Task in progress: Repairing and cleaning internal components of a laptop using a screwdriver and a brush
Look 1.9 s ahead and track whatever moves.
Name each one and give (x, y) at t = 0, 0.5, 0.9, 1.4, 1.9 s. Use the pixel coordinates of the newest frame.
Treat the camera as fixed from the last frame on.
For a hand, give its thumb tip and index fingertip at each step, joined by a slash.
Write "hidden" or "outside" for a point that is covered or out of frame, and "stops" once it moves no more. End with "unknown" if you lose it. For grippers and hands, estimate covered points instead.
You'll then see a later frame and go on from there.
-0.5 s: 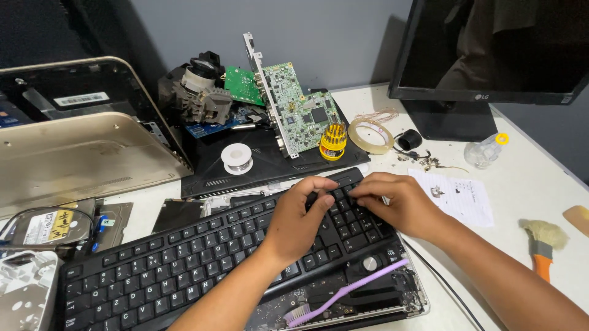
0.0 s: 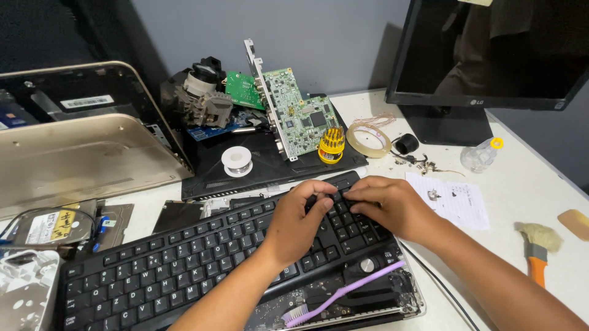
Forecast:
right hand: (353, 206)/(346, 200) (351, 203)/(347, 204) (355, 200)/(348, 203) (355, 205)/(352, 207) (363, 210)/(355, 213)

